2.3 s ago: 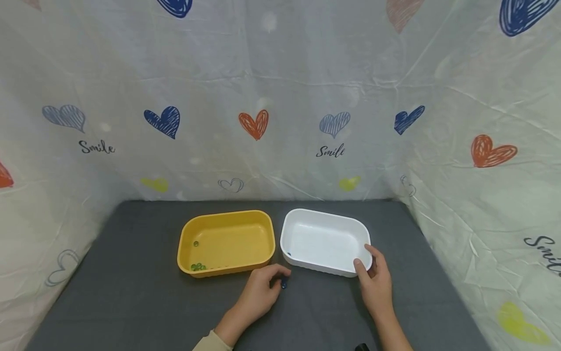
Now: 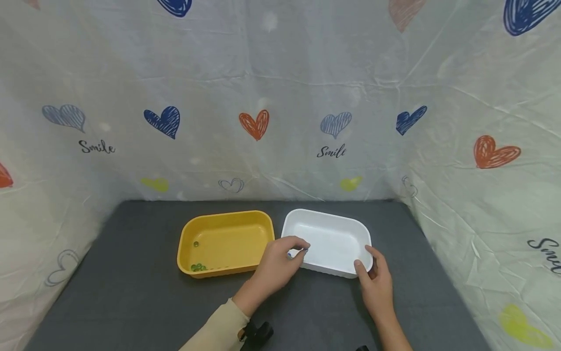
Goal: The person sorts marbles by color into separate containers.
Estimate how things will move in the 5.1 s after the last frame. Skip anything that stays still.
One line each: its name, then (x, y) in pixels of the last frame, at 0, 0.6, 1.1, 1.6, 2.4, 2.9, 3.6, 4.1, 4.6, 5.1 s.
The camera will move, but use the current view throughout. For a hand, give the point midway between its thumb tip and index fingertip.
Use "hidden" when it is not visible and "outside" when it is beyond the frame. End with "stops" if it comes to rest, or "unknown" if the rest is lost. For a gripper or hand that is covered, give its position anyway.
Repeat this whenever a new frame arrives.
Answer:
blue glass marble: (307, 250) (308, 235) (341, 239) stops
left hand: (306, 250) (307, 236) (309, 231) (307, 231) (304, 250) (294, 275) (288, 284) stops

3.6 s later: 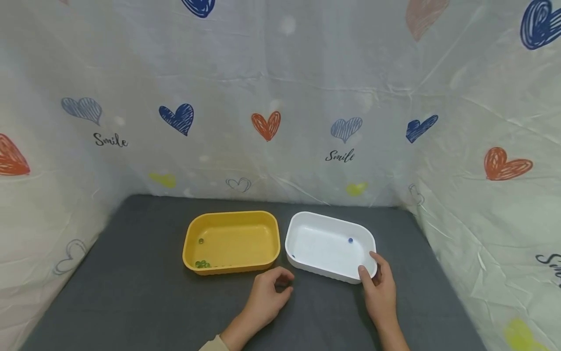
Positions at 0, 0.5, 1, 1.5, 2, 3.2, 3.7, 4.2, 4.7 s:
left hand: (292, 285) (292, 288) (292, 290) (295, 288) (301, 279) (309, 250) stops

